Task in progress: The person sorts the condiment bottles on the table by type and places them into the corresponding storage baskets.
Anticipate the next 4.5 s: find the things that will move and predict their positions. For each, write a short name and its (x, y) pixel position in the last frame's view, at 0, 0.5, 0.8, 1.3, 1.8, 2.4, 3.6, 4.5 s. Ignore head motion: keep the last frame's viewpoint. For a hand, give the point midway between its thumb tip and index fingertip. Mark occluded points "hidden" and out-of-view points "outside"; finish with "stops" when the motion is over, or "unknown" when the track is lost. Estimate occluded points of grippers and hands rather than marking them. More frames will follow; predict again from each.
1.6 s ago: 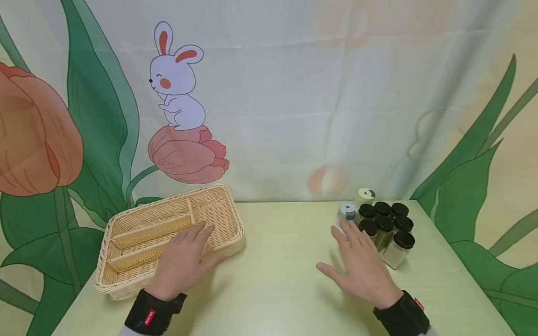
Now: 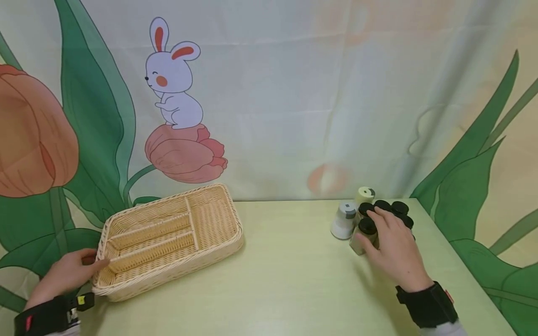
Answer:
wicker divided basket: (171, 240) (171, 239) (171, 239) (171, 239) (207, 234) (238, 238) (254, 247) (255, 244)
left hand: (109, 251) (110, 253) (111, 253) (112, 252) (150, 245) (181, 247) (193, 245) (201, 233)
right hand: (358, 221) (360, 222) (360, 223) (349, 215) (348, 211) (346, 210) (331, 200) (325, 196)

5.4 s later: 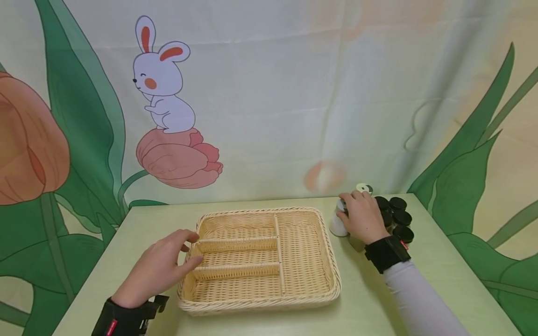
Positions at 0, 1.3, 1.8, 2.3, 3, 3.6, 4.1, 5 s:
shaker bottle with blue cap: (340, 218) (341, 216) (346, 212) (347, 223) (335, 239) (328, 247) (325, 247) (310, 230)
left hand: (205, 245) (213, 245) (233, 236) (266, 226) (319, 231) (325, 242) (323, 241) (312, 225)
right hand: (335, 204) (337, 202) (343, 198) (343, 207) (331, 223) (320, 232) (317, 231) (321, 222)

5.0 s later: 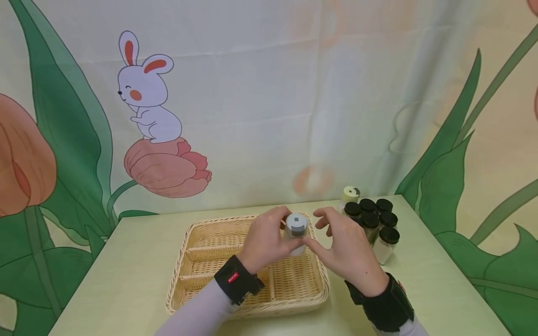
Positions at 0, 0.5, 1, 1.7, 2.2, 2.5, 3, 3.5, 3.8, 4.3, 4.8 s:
left hand: (299, 229) (295, 226) (294, 225) (289, 226) (289, 226) (289, 226) (289, 227) (289, 227) (287, 227) (286, 225) (281, 227)
right hand: (307, 225) (312, 222) (317, 218) (331, 210) (338, 200) (341, 195) (341, 193) (341, 188) stops

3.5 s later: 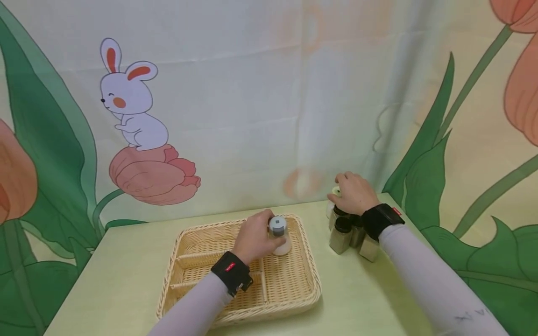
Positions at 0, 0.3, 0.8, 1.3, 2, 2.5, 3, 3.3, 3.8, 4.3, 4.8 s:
shaker bottle with pale yellow cap: (334, 203) (334, 203) (334, 203) (334, 203) (328, 202) (323, 202) (315, 197) (309, 196) (296, 205) (276, 229) (267, 252)
left hand: (280, 229) (278, 229) (277, 227) (273, 230) (274, 235) (273, 236) (274, 236) (274, 236) (275, 235) (280, 237) (286, 242)
right hand: (330, 189) (330, 187) (331, 186) (329, 189) (333, 194) (330, 191) (323, 184) (319, 180) (311, 186) (296, 206) (285, 228)

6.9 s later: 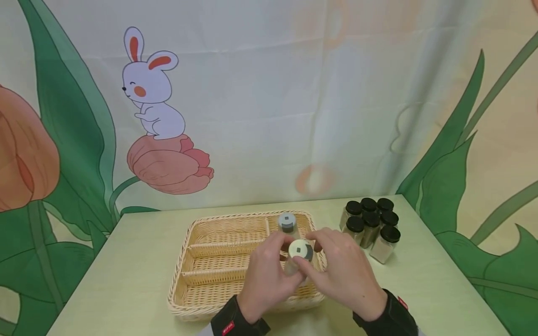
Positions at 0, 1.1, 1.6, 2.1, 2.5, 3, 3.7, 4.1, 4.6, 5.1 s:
left hand: (301, 251) (299, 255) (297, 260) stops
right hand: (298, 247) (326, 239) (350, 229) (376, 221) (383, 221) (380, 223) (380, 228) stops

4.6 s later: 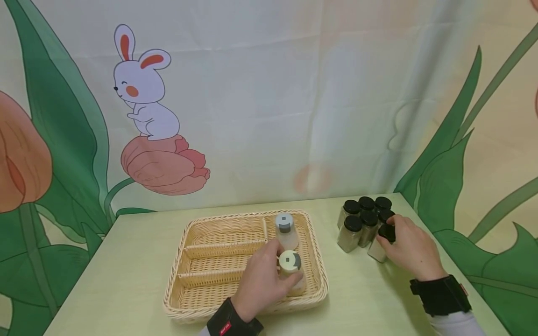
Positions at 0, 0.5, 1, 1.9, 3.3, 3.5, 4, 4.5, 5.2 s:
black-lidded jar of pale spice: (382, 243) (381, 243) (382, 244) (376, 244) (334, 281) (331, 286) (327, 292) (326, 295) (324, 297)
left hand: (293, 259) (293, 261) (293, 258) (292, 249) (319, 274) (321, 277) (326, 283) (327, 287) (326, 289)
right hand: (380, 228) (379, 228) (379, 230) (371, 230) (327, 271) (322, 276) (317, 284) (316, 287) (314, 289)

